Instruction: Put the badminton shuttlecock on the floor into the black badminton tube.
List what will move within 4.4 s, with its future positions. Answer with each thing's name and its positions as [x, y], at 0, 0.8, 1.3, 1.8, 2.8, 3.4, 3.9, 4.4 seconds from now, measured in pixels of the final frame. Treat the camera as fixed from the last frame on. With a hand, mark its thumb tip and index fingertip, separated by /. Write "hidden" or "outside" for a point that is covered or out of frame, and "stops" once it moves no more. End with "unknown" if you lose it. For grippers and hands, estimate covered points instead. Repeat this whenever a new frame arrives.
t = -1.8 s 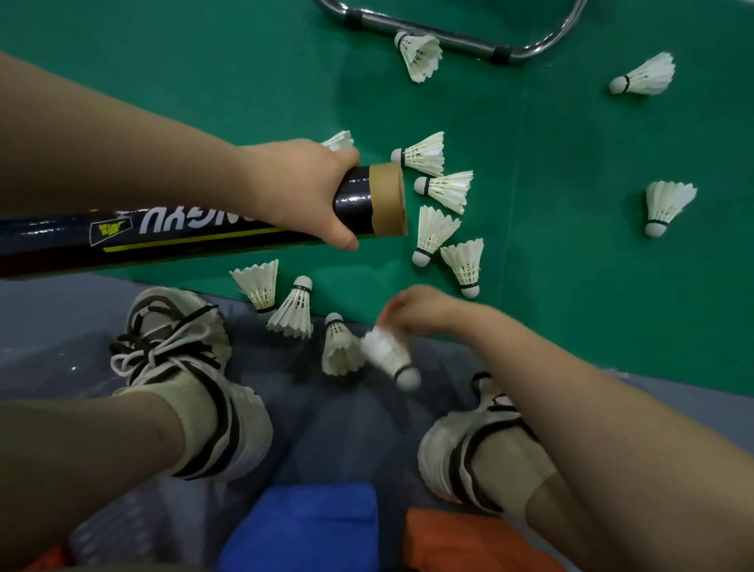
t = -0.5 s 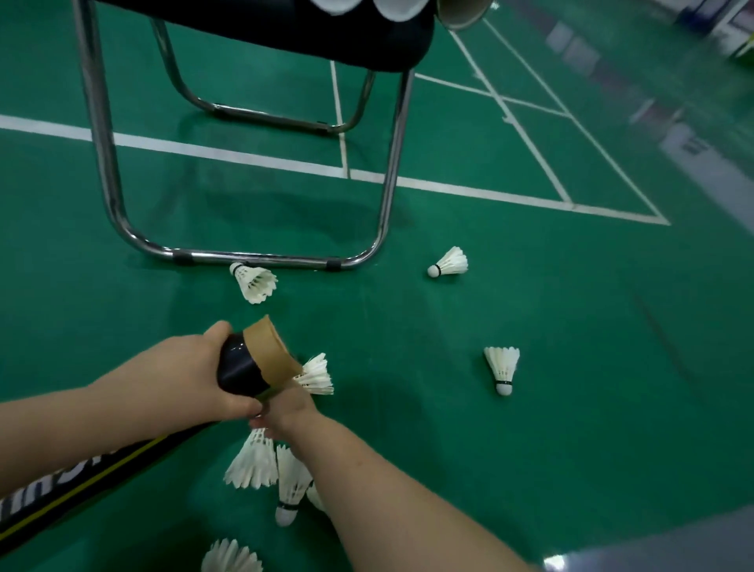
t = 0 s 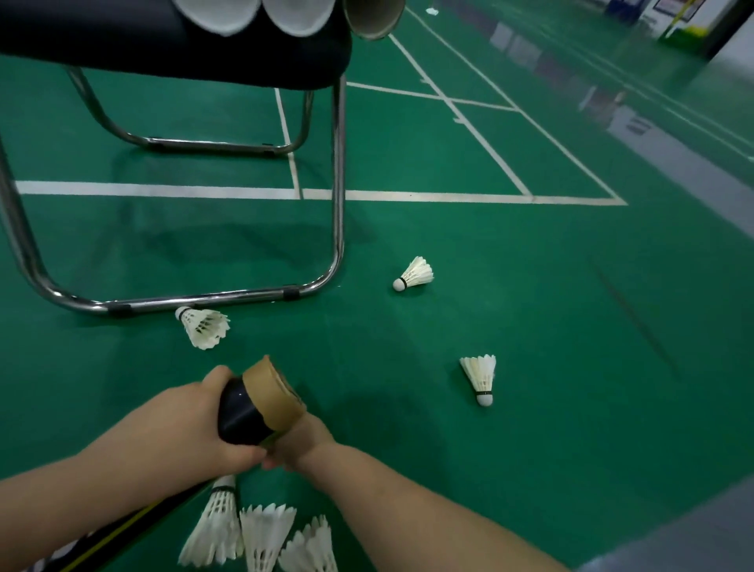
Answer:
black shuttlecock tube: [147, 501] [277, 384] [277, 393] [258, 403] outside hidden outside outside
white feather shuttlecock: [413, 275] [413, 275] [413, 273] [395, 282] hidden hidden hidden hidden
left hand: [270, 454]/[238, 403] [379, 338]/[347, 312] [380, 337]/[347, 316] [364, 341]/[331, 317] [275, 453]/[220, 403] outside/[16, 534] [69, 563]/outside [51, 527]/outside
right hand: [256, 452]/[257, 413] [415, 299]/[408, 300] [419, 277]/[414, 273] [406, 278]/[407, 279] [263, 377]/[252, 385] outside outside outside

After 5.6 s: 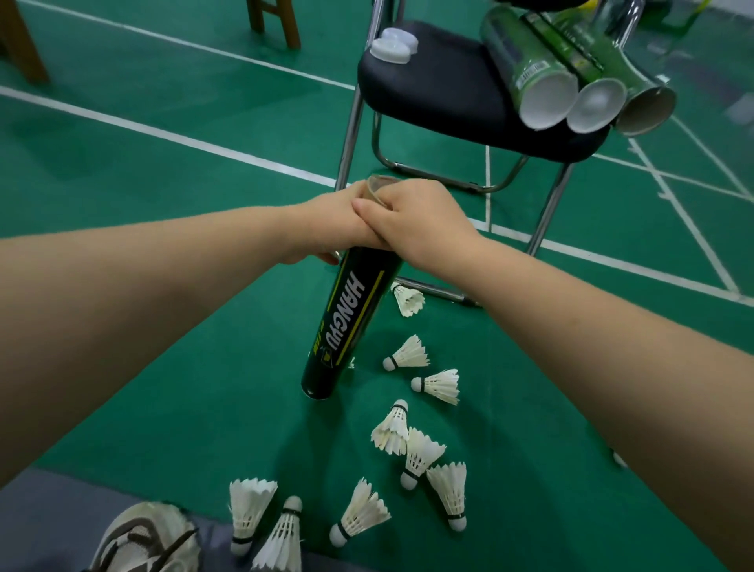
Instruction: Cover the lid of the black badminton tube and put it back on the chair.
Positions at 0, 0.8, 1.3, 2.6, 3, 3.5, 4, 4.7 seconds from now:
black shuttlecock tube: [350, 297] [374, 235] [382, 214] [358, 199] [373, 229] [369, 241] [356, 238] [361, 240]
white plastic tube lid: [390, 51] [390, 51] [390, 51] [397, 56] [398, 132] [395, 168] [393, 150] [388, 162]
left hand: [404, 245]/[400, 199] [413, 169]/[408, 161] [414, 158]/[405, 134] [399, 145]/[367, 124] [415, 181]/[390, 150] [413, 203]/[398, 160] [398, 191]/[376, 157] [403, 194]/[383, 156]
right hand: [356, 193]/[386, 230] [372, 136]/[393, 102] [390, 105]/[395, 91] [407, 32]/[406, 49] [411, 103]/[399, 101] [399, 143]/[387, 146] [400, 115]/[390, 120] [396, 136]/[385, 145]

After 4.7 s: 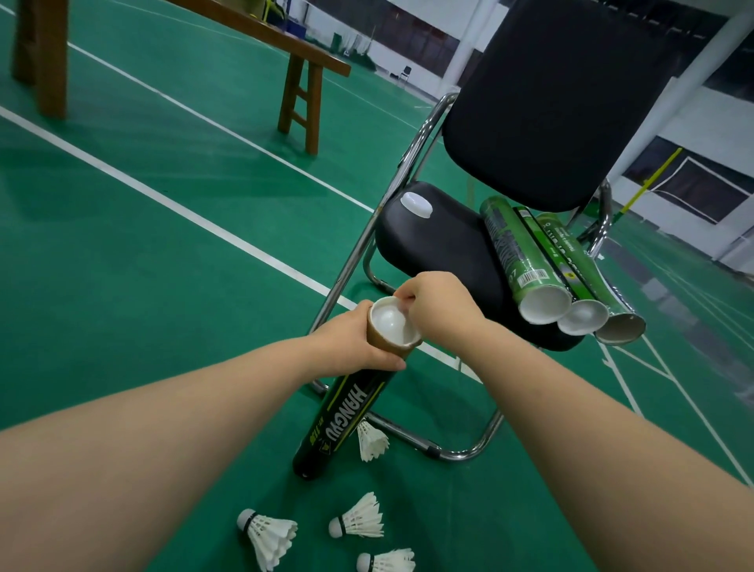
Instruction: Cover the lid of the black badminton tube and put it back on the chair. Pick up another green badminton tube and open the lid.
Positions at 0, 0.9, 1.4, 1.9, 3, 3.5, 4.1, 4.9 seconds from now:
black shuttlecock tube: [350, 399] [351, 397] [348, 400] [339, 398] [545, 211] [498, 242] [493, 237] [493, 237]
white plastic tube lid: [395, 322] [389, 323] [389, 326] [366, 328] [615, 243] [516, 289] [513, 287] [509, 285]
left hand: [407, 365]/[390, 314] [404, 365]/[388, 314] [403, 365]/[386, 315] [377, 319]/[380, 328] [666, 252]/[678, 215] [556, 292]/[551, 260] [607, 310]/[616, 248] [636, 349]/[696, 297]
right hand: [408, 303]/[394, 303] [399, 314]/[390, 304] [396, 316]/[384, 304] [377, 313]/[364, 331] [577, 232]/[626, 192] [514, 278]/[522, 246] [570, 306]/[611, 264] [608, 336]/[631, 308]

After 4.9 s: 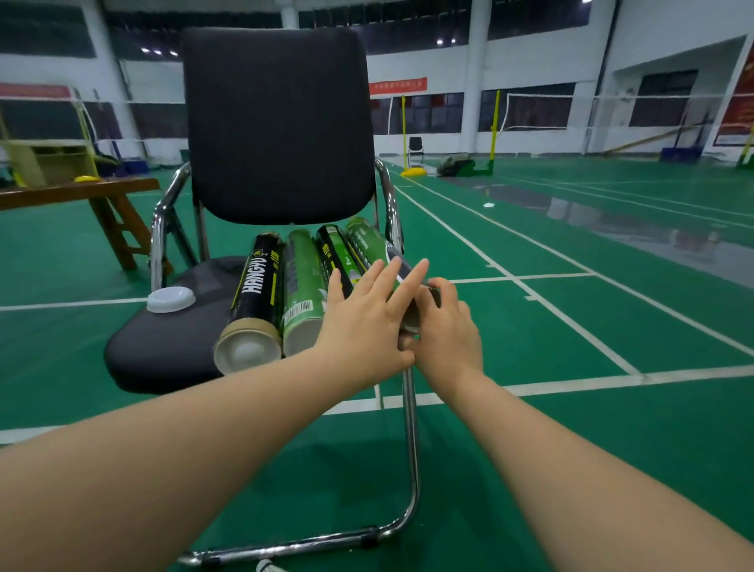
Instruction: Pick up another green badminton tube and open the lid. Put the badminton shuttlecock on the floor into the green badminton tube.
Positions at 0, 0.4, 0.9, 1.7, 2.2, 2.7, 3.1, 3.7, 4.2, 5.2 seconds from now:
green shuttlecock tube: [379, 256] [387, 261] outside outside outside outside outside outside outside outside
white feather shuttlecock: [271, 567] [271, 567] [271, 567] [271, 567] [271, 567] [271, 567] [271, 567] [271, 567] outside outside
left hand: [418, 333]/[424, 250] [399, 350]/[394, 213] unknown
right hand: [406, 326]/[408, 285] [421, 374]/[448, 289] unknown

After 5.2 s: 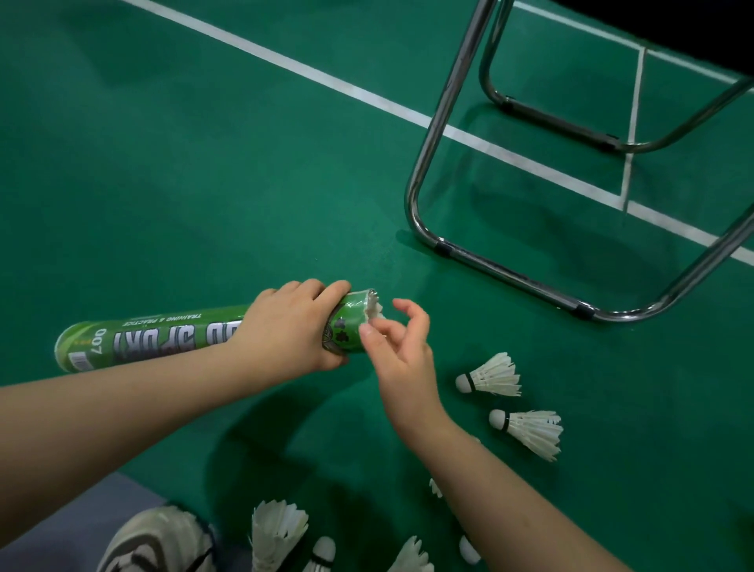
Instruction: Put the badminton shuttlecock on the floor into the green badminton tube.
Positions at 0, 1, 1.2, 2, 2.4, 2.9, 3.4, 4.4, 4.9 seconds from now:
green shuttlecock tube: [214, 334] [188, 393] [193, 395] [195, 434] [119, 471] [46, 499] [43, 499] [107, 504] [104, 501]
white feather shuttlecock: [276, 533] [276, 533] [276, 533] [276, 533] [276, 533] [302, 500] hidden hidden hidden
white feather shuttlecock: [319, 557] [319, 557] [319, 557] [319, 557] [319, 557] [319, 557] [319, 557] outside [334, 555]
left hand: [352, 353]/[350, 279] [340, 423]/[344, 341] [343, 424]/[346, 346] [349, 479]/[353, 394] [283, 504]/[294, 414] [225, 534]/[245, 443] [228, 523]/[244, 437] outside/[301, 500] outside/[298, 499]
right hand: [358, 332]/[378, 303] [495, 374]/[516, 357] [502, 367]/[500, 355] [325, 476]/[308, 451] [353, 448]/[327, 466] [302, 499]/[299, 528] [238, 509]/[225, 497] outside outside/[317, 557]

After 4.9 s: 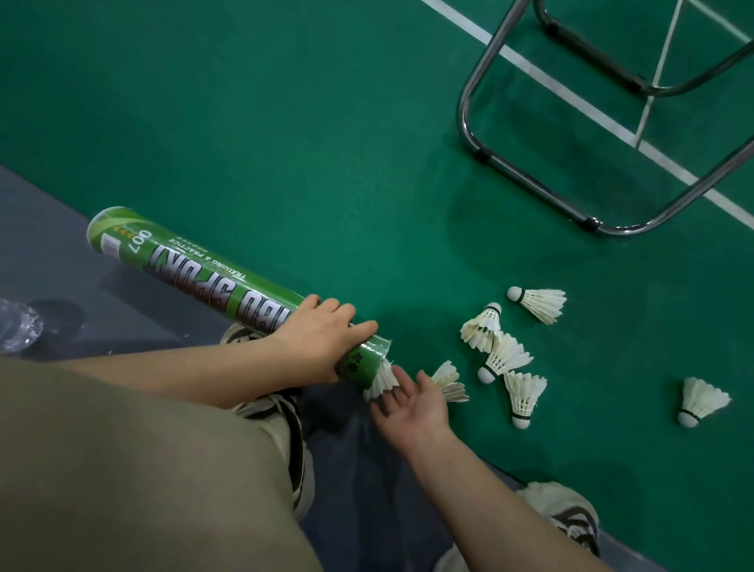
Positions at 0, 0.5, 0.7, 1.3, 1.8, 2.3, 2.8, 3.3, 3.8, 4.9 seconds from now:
green shuttlecock tube: [236, 295] [220, 299] [220, 298] [268, 301] [279, 297] [281, 293] [292, 289] [322, 282] [328, 266] [322, 272]
white feather shuttlecock: [381, 379] [414, 333] [431, 348] hidden hidden hidden hidden hidden hidden hidden
white feather shuttlecock: [445, 384] [445, 384] [445, 384] [445, 384] [445, 384] [480, 324] [450, 306] hidden hidden hidden
white feather shuttlecock: [482, 327] [482, 327] [482, 327] [482, 327] [482, 327] [482, 327] [482, 327] [482, 327] [495, 314] hidden
left hand: [348, 365]/[380, 314] [354, 351]/[372, 298] [356, 348]/[372, 293] [376, 376]/[398, 311] [414, 355]/[422, 285] [413, 350]/[420, 279] [411, 341]/[414, 277] [421, 350]/[438, 287] [424, 324]/[438, 263] [410, 349]/[433, 291]
right hand: [411, 370]/[383, 362] [428, 339]/[433, 349] [447, 348]/[460, 343] [421, 312]/[381, 324] [444, 353]/[463, 343] [487, 326]/[486, 337] [432, 331]/[429, 318] [447, 309]/[440, 305] [482, 307]/[487, 300] [446, 329]/[434, 315]

